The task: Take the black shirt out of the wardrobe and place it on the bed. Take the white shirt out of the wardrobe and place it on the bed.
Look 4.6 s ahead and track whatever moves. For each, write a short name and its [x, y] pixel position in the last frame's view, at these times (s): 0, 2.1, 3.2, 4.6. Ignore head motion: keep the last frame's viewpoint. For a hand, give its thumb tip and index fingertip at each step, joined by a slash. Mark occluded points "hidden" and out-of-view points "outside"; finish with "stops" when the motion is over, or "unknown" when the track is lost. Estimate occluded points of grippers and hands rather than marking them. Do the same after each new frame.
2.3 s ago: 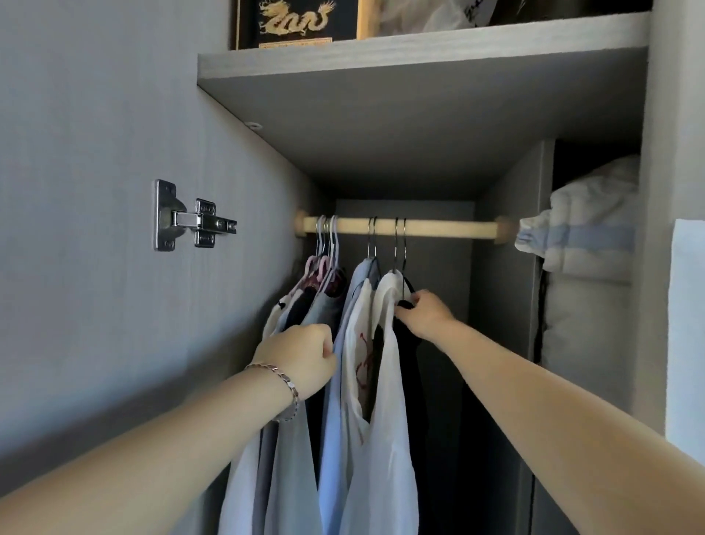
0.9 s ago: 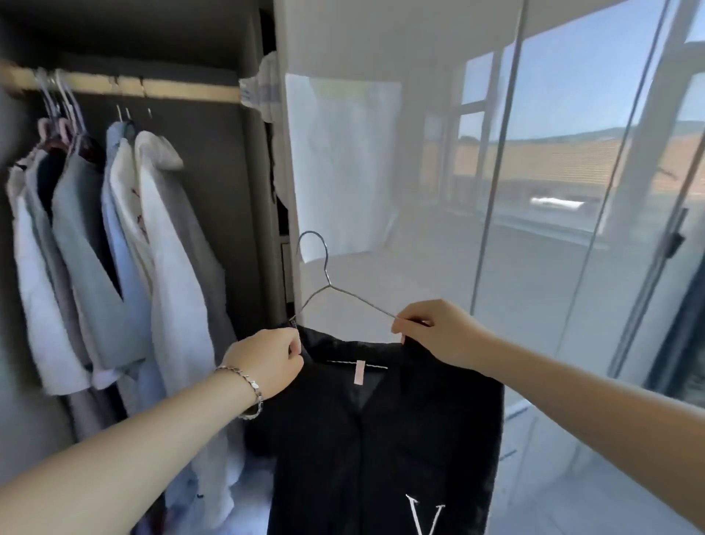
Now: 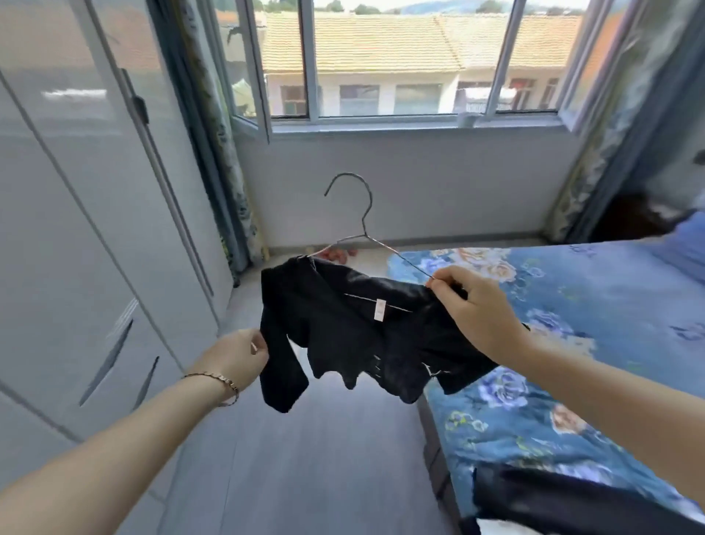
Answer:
black shirt on hanger: [369, 336] outside stops
left hand: [258, 344]/[265, 352] outside [90, 352]/[97, 354] unknown
right hand: [431, 282]/[424, 290] outside [190, 322]/[190, 328] unknown

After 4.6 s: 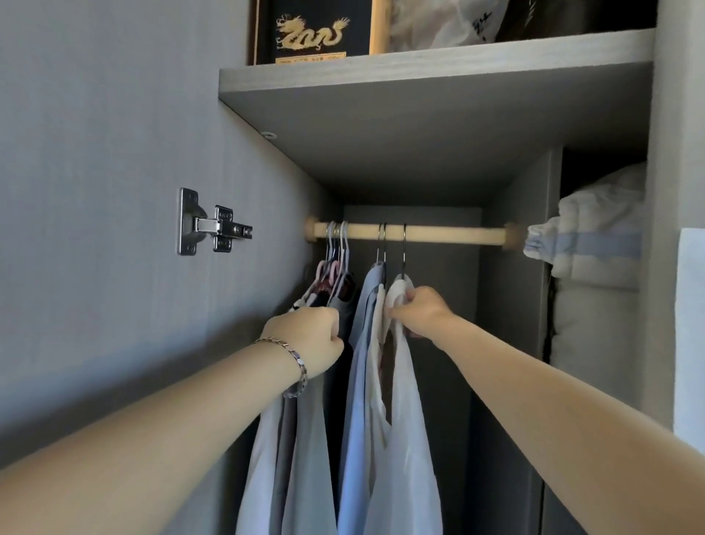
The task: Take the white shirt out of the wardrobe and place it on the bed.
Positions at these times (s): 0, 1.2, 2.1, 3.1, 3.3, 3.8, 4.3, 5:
white collared shirt on hanger: [408, 441] outside hidden hidden hidden hidden hidden hidden
left hand: [336, 329]/[333, 334] outside unknown

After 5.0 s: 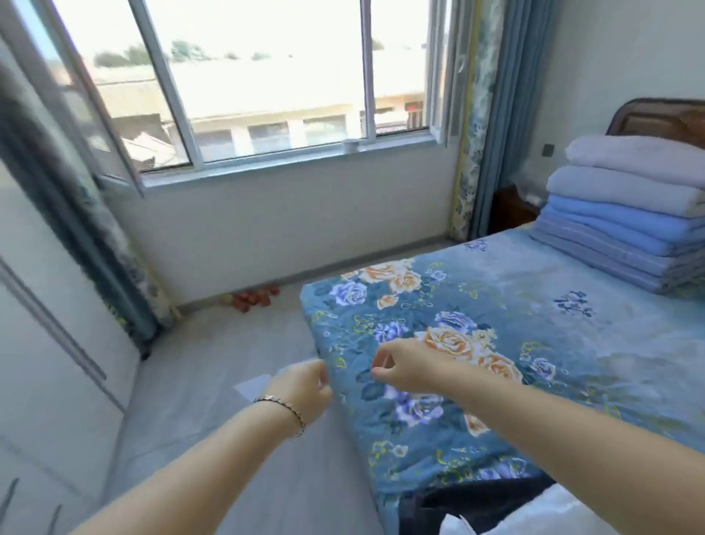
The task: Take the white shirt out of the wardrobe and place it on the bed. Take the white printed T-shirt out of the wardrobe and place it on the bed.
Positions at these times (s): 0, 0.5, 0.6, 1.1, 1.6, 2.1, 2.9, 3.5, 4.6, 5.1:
left hand: [326, 377]/[332, 380] outside outside unknown
right hand: [374, 367]/[374, 371] outside outside unknown

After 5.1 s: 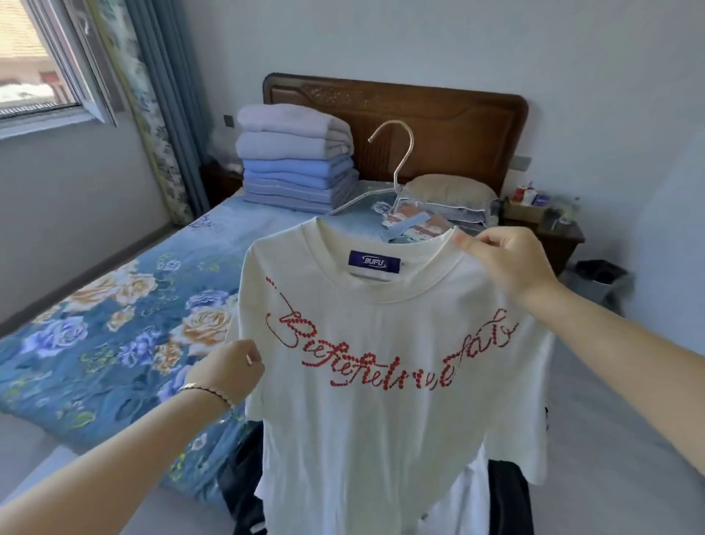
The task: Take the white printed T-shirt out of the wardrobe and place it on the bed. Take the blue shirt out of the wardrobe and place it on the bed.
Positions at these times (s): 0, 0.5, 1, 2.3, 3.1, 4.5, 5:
white T-shirt with red lettering on hanger: [380, 386] [400, 401] [401, 413] hidden hidden hidden hidden
left hand: [255, 355]/[260, 359] [336, 335]/[341, 340] [341, 356]/[346, 360] unknown
right hand: [453, 230]/[472, 266] [445, 317]/[444, 321] [446, 334]/[439, 328] unknown

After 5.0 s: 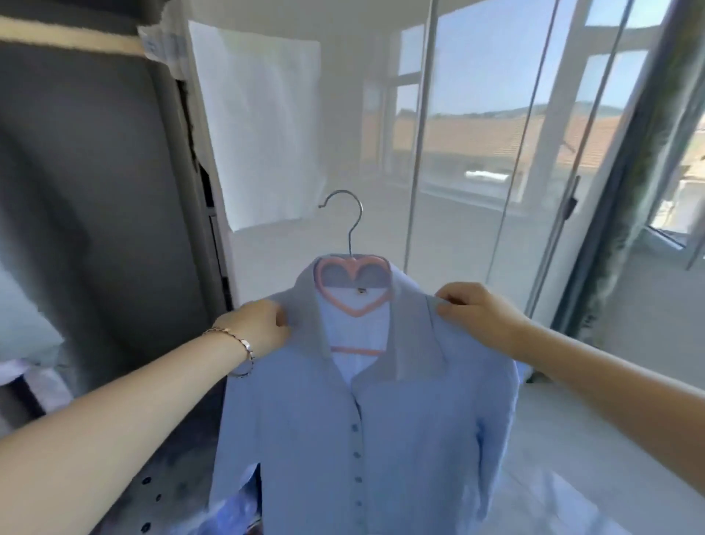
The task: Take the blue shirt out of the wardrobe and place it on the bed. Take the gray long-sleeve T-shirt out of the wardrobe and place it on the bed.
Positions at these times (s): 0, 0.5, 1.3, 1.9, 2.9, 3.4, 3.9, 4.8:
blue shirt on pink heart hanger: [369, 419] outside hidden hidden hidden hidden hidden hidden
left hand: [285, 323]/[277, 335] [568, 451]/[572, 462] unknown
right hand: [436, 306]/[431, 316] outside unknown

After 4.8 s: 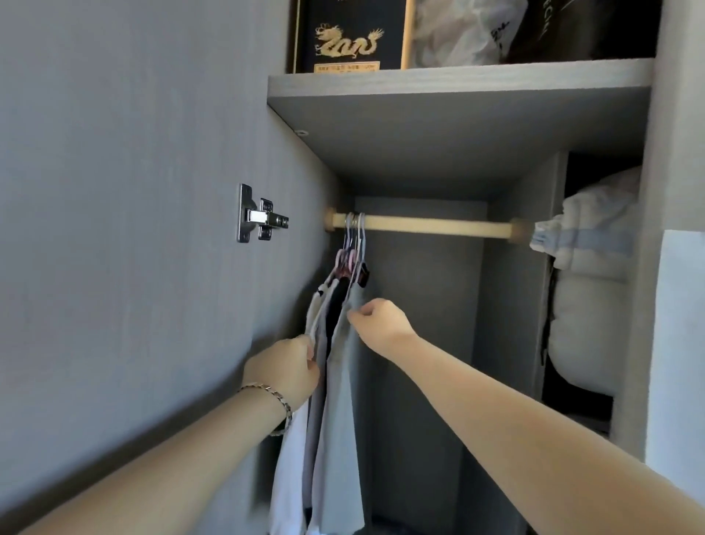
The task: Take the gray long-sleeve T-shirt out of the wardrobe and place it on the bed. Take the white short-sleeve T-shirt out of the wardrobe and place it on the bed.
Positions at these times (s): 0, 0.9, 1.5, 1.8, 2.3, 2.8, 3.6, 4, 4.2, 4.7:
gray long-sleeve T-shirt on hanger: [344, 419] [432, 415] outside hidden hidden hidden hidden hidden hidden hidden
left hand: [306, 352]/[310, 355] [346, 330]/[350, 329] outside outside unknown
right hand: [351, 312]/[357, 332] [455, 312]/[455, 324] outside unknown

